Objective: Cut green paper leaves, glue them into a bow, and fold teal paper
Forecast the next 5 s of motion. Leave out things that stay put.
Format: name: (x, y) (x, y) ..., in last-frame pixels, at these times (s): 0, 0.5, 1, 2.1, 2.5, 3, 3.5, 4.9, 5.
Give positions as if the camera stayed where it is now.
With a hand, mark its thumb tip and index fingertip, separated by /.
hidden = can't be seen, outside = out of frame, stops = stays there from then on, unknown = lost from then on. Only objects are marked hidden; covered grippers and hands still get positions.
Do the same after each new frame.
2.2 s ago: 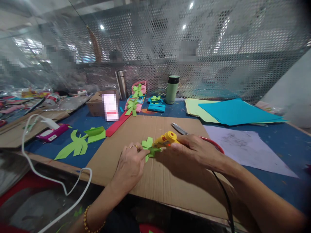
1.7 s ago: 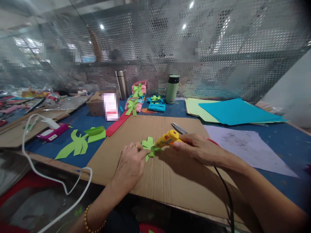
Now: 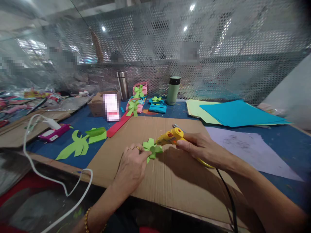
yellow hot glue gun: (173, 136) (168, 141) (169, 141) (167, 140) (169, 140) (168, 141) (178, 128) (193, 116) (196, 111)
left hand: (144, 156)/(152, 153) (144, 156)/(151, 155) (145, 156)/(153, 153) (145, 156)/(152, 154) (145, 156)/(153, 153) (145, 156)/(153, 153) (145, 156)/(152, 153) (222, 130)/(212, 127) (221, 124)/(209, 121)
right hand: (175, 141)/(179, 151) (170, 146)/(176, 155) (171, 146)/(176, 155) (169, 145)/(176, 154) (172, 144)/(176, 153) (170, 146)/(178, 155) (180, 134)/(182, 147) (193, 133)/(191, 117) (188, 135)/(196, 109)

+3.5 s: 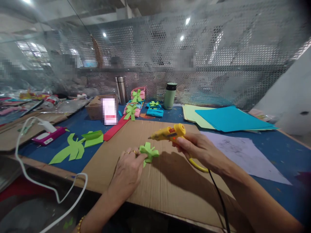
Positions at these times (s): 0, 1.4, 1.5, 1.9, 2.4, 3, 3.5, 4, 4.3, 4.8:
yellow hot glue gun: (173, 133) (187, 121) (189, 117) (126, 95) (147, 116) (145, 116) (145, 111) (150, 116) stops
left hand: (141, 161)/(148, 158) (213, 135)/(205, 132) (211, 129)/(202, 127) (136, 96)/(136, 99) (152, 121)/(151, 126) (149, 117)/(146, 122) (152, 121)/(148, 123) (155, 126)/(152, 126) (155, 125)/(151, 126) (153, 124)/(148, 126)
right hand: (175, 139)/(177, 151) (187, 138)/(185, 122) (183, 140)/(190, 115) (195, 107)/(196, 112) (177, 106)/(179, 102) (183, 105)/(184, 102) (222, 117)/(218, 122) (178, 124)/(179, 123) (174, 122)/(174, 121) (174, 123)/(170, 131)

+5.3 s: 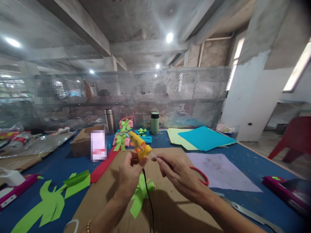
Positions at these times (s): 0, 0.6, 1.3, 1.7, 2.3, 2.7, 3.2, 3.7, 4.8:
yellow hot glue gun: (141, 147) (142, 146) (142, 147) (142, 146) (143, 147) (143, 147) (143, 148) (139, 149) (169, 169)
translucent glue stick: (154, 156) (155, 155) (155, 155) (155, 155) (156, 155) (156, 156) (156, 156) (169, 143) (175, 155)
left hand: (146, 156)/(142, 157) (145, 157)/(140, 158) (144, 158)/(141, 159) (145, 158)/(140, 159) (151, 160)/(149, 152) (149, 159)/(147, 151) (151, 160)/(149, 152) (145, 155)/(144, 155) (129, 198)/(135, 194)
right hand: (158, 159)/(163, 173) (158, 159)/(159, 172) (157, 158)/(153, 168) (157, 157)/(155, 168) (158, 157)/(161, 171) (157, 158)/(158, 170) (157, 159)/(154, 169) (173, 147)/(167, 145) (170, 178)/(172, 189)

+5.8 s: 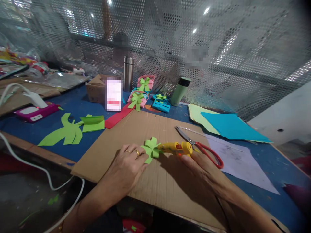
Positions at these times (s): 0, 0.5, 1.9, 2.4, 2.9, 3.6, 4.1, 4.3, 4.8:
yellow hot glue gun: (180, 148) (179, 149) (250, 139) (228, 152) (226, 154) (257, 152) (265, 165) (239, 161) (243, 164)
translucent glue stick: (192, 131) (192, 131) (192, 131) (192, 131) (192, 131) (203, 137) (200, 128) (183, 115) (179, 117)
left hand: (145, 163)/(150, 160) (145, 163)/(150, 160) (147, 163)/(152, 156) (140, 148)/(141, 139) (149, 140)/(148, 131) (190, 133)/(186, 135) (189, 120)/(188, 123) (167, 114)/(165, 116) (159, 115)/(159, 117)
right hand: (180, 156)/(183, 167) (179, 157)/(182, 167) (256, 148)/(250, 153) (234, 160)/(238, 158) (240, 165)/(242, 164) (265, 165)/(270, 163) (279, 180)/(281, 178) (255, 173)/(257, 172) (251, 165)/(245, 161)

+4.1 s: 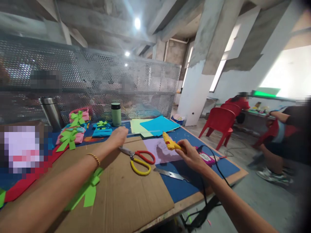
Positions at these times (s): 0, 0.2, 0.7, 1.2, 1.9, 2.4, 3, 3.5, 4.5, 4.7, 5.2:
yellow hot glue gun: (171, 143) (163, 147) (161, 149) stops
green paper bow: (90, 185) (90, 185) (90, 185) (90, 185) (85, 170) (92, 165) (87, 168) (90, 167) (90, 167) (89, 167) (88, 164)
translucent glue stick: (136, 136) (119, 132) (114, 136) (100, 138) stops
left hand: (125, 134)/(126, 136) (105, 137)/(106, 139) (96, 141)/(100, 143) (81, 152)/(82, 159) (91, 159)/(93, 159) (95, 167)/(100, 161) unknown
right hand: (175, 148)/(177, 147) (170, 151)/(170, 149) (162, 148)/(160, 147) (104, 157)/(104, 163) (99, 154)/(98, 154) (102, 149)/(101, 152) (98, 156)/(97, 160) (99, 157)/(95, 160) (98, 160)/(94, 162) (98, 160)/(94, 162) (101, 152)/(95, 154)

